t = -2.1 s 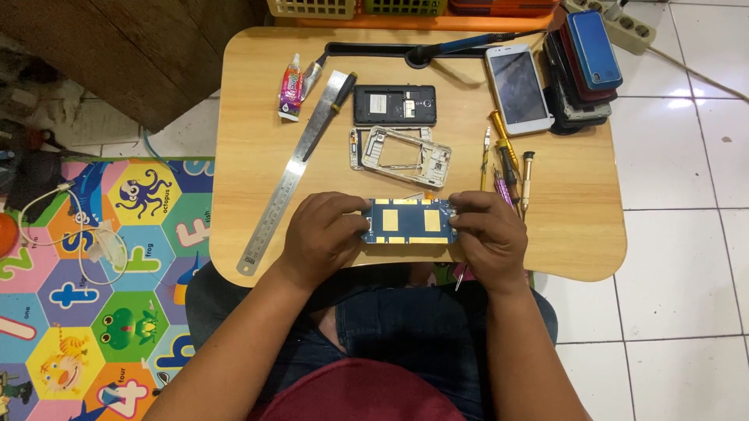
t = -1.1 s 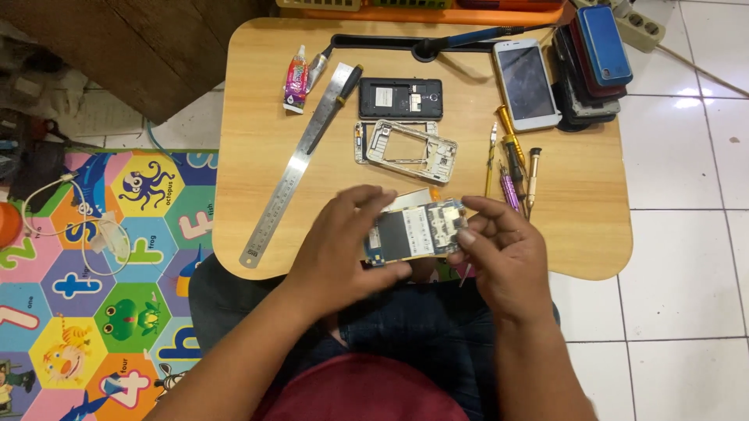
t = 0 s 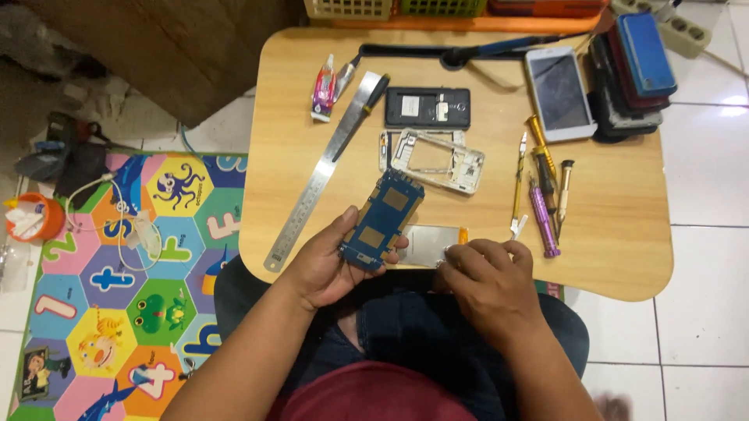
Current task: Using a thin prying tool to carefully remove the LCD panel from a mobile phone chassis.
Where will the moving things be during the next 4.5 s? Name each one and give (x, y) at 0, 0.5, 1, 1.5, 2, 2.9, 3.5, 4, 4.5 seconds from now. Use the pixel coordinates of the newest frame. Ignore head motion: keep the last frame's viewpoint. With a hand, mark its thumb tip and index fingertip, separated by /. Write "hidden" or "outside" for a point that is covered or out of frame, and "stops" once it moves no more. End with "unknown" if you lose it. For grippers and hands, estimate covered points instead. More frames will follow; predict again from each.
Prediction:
blue phone circuit board: (382, 221) (379, 212) (393, 201) (436, 233) (433, 248) (478, 245) (493, 241) (488, 241) (485, 236)
LCD panel with silver back: (431, 246) (436, 239) (453, 228) (443, 245) (433, 239) (437, 252) (444, 243) (439, 240) (434, 229)
left hand: (352, 207)/(397, 211) (353, 203)/(393, 203) (366, 190)/(400, 198) (419, 228)/(444, 241) (421, 239)/(447, 254) (425, 255)/(459, 272) (425, 266)/(443, 260) (414, 263)/(420, 256) (412, 263)/(415, 234)
right hand: (442, 265)/(446, 270) (448, 282)/(455, 229) (481, 254)/(471, 241) (457, 249)/(449, 232) (447, 246)/(469, 219) (469, 270)/(490, 239) (481, 259)/(500, 235) (477, 256)/(495, 238) (469, 248)/(482, 237)

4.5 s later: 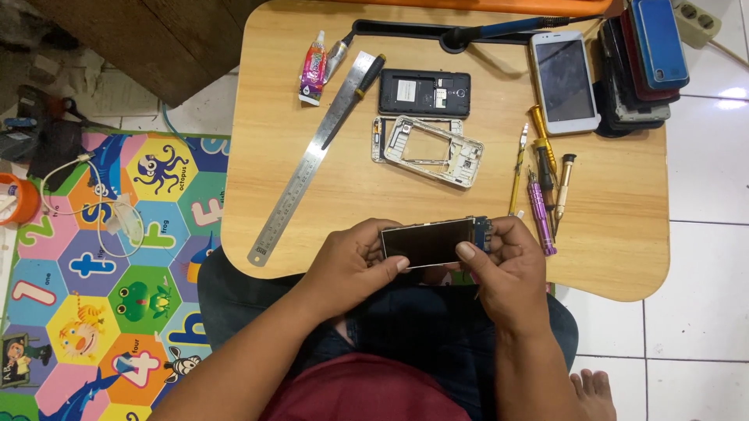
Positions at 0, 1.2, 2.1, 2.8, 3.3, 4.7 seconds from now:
blue phone circuit board: (480, 235) (478, 235) (444, 275) (488, 250) (492, 258) (445, 278)
LCD panel with silver back: (428, 243) (425, 241) (439, 283) (440, 262) (442, 268) hidden
left hand: (403, 262)/(407, 231) (400, 260)/(404, 228) (398, 287)/(409, 268) (409, 278)/(416, 255) (408, 280)/(417, 260) (399, 293)/(404, 276)
right hand: (463, 246)/(477, 235) (459, 255)/(473, 228) (469, 278)/(478, 268) (465, 270)/(479, 255) (469, 277)/(484, 259) (498, 291)/(486, 291)

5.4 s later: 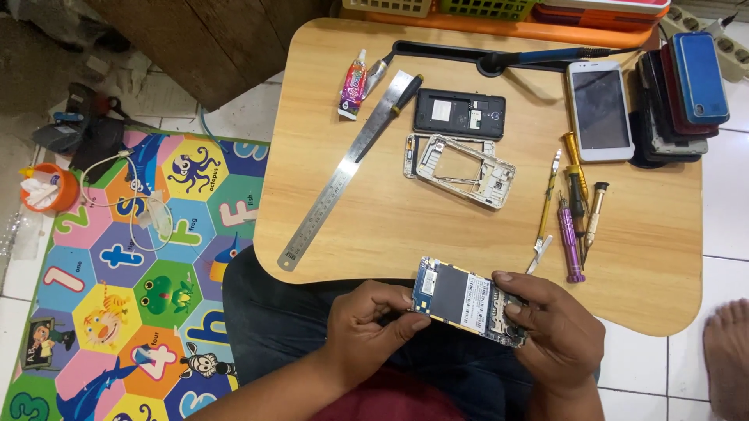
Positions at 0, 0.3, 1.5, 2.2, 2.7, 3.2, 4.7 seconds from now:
blue phone circuit board: (470, 302) (472, 307) (463, 311) (458, 300) (419, 272) (438, 256) (445, 241)
LCD panel with silver back: hidden hidden (458, 319) (458, 310) (457, 292) (488, 305) (445, 320)
left hand: (420, 323)/(408, 304) (409, 319)/(413, 310) (412, 330)/(422, 295) (416, 314)/(418, 297) (391, 273)/(391, 266) (404, 255)/(406, 240) (430, 341)/(428, 346)
right hand: (503, 314)/(511, 313) (506, 313)/(516, 315) (490, 319)/(495, 311) (479, 327)/(487, 290) (497, 306)/(501, 259) (534, 309)/(532, 323) (472, 336)/(478, 334)

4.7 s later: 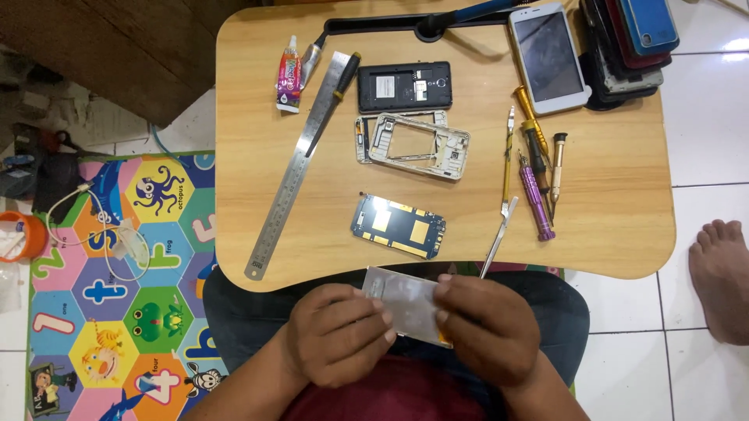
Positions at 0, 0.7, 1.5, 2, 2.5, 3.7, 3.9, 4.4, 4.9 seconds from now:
blue phone circuit board: (398, 226) (413, 226) (363, 233) stops
LCD panel with silver back: (407, 306) (475, 290) (444, 236) (457, 243) (444, 233) (445, 243) (429, 250) (410, 259) (348, 267)
pink glue tube: (289, 78) (289, 78) (289, 78) (282, 59) (330, 194) (324, 176) (314, 176) stops
silver tube with black cap: (310, 61) (310, 61) (310, 61) (309, 62) (299, 82) stops
left hand: (393, 332)/(391, 337) (390, 250)/(389, 218) (306, 160)/(298, 189) (294, 76)/(275, 82) (327, 196)/(336, 184) (339, 209)/(336, 170) (387, 295)/(379, 208) (385, 290)/(385, 226) (327, 293)/(330, 245)
right hand: (438, 317)/(443, 314) (513, 306)/(513, 305) (477, 247)/(495, 211) (489, 252)/(505, 220) (478, 239)/(490, 206) (496, 270)/(491, 271) (481, 263)/(479, 271) (466, 267)/(460, 273) (418, 208)/(412, 199)

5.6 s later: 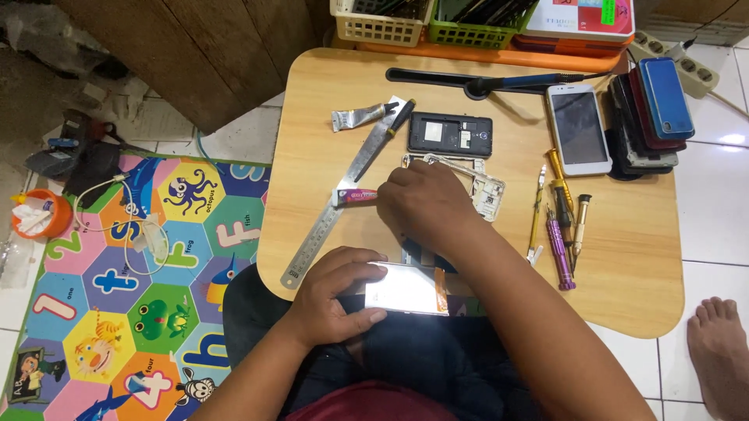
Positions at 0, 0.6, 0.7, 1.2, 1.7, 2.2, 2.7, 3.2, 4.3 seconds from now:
LCD panel with silver back: (405, 289) (404, 284) (404, 284) (406, 283) (403, 285) (408, 283) (412, 282) (447, 326) (439, 263)
pink glue tube: (359, 196) (489, 173) (491, 176) (481, 178) (383, 201) (374, 216) (374, 216) (374, 216) (383, 252)
left hand: (388, 312)/(385, 276) (384, 304)/(383, 267) (386, 304)/(383, 267) (386, 304)/(383, 263) (385, 309)/(377, 270) (388, 305)/(381, 270) (390, 307)/(380, 273) (412, 369)/(417, 291) (395, 249)/(398, 250)
right hand: (389, 204)/(386, 197) (475, 206)/(461, 180) (478, 202)/(463, 181) (462, 197)/(457, 187) (401, 212)/(393, 201) (496, 213)/(484, 205) (479, 293)/(480, 269) (481, 313)/(480, 312) (473, 262)/(468, 256)

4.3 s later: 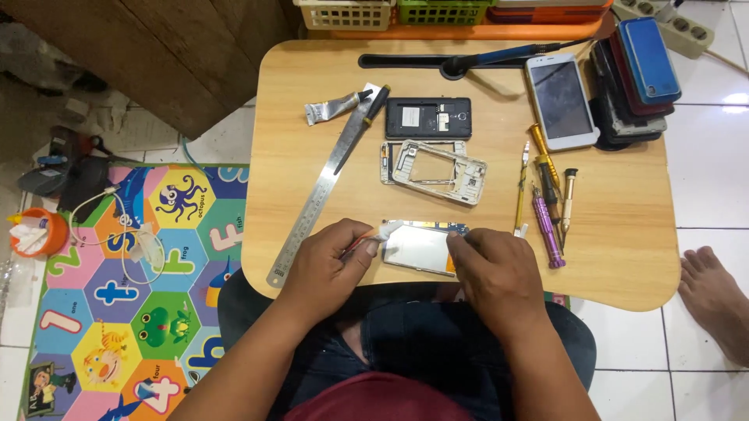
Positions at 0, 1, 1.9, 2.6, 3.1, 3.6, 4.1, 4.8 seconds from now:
LCD panel with silver back: (421, 250) (423, 249) (422, 249) (418, 238) (435, 250) (439, 285) (444, 292) (452, 288)
pink glue tube: (357, 244) (363, 238) (340, 185) (335, 191) stops
left hand: (372, 240)/(376, 241) (371, 236)/(375, 235) (342, 198)/(335, 175) (374, 241)/(388, 208) (398, 268)/(396, 215) (394, 287)/(395, 286) (405, 284)/(402, 287) (434, 308)/(436, 311)
right hand: (456, 247)/(450, 241) (454, 257)/(464, 241) (443, 275)/(449, 252) (449, 249)/(446, 239) (476, 237)/(468, 218) (484, 290)/(487, 304) (482, 297)/(487, 309) (487, 301)/(498, 306)

